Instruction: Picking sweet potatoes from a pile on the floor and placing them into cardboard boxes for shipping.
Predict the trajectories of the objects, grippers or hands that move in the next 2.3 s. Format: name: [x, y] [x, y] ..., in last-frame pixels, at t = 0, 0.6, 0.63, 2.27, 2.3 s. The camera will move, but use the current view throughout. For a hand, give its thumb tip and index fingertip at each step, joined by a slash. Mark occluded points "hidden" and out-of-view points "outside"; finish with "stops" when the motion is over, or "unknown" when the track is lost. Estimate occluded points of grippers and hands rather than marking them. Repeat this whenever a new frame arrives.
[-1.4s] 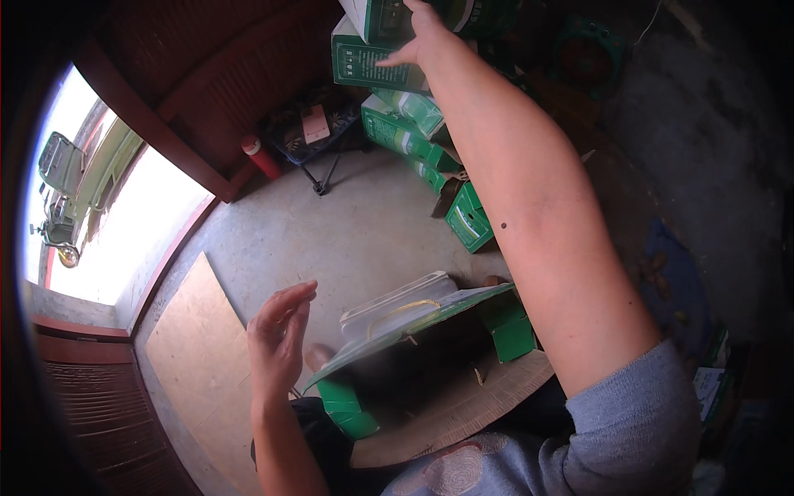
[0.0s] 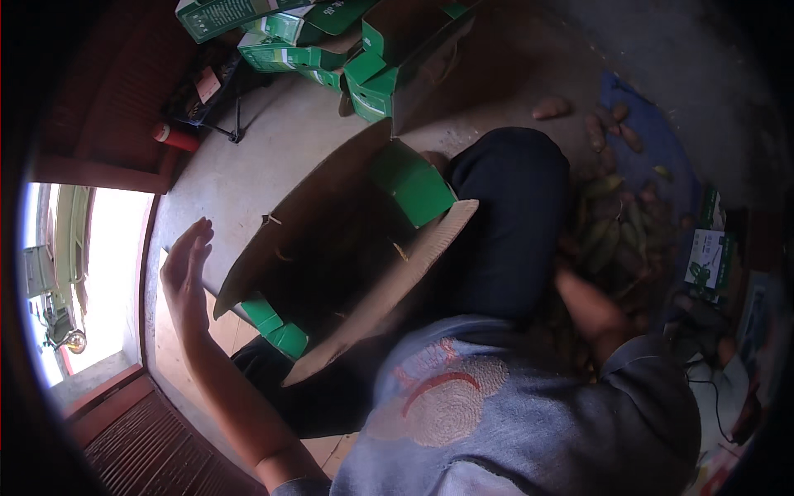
open green cardboard box with brown interior: [341, 254] [341, 254] [341, 254] [370, 260] [374, 265]
left hand: [198, 241]/[201, 225] [174, 264]/[177, 247] [174, 263]/[178, 246] [256, 249]/[250, 232] [257, 251]/[250, 233]
right hand: [523, 230]/[525, 216] [519, 270]/[522, 252] [520, 267]/[522, 251] [374, 257]/[333, 225] [368, 265]/[326, 232]

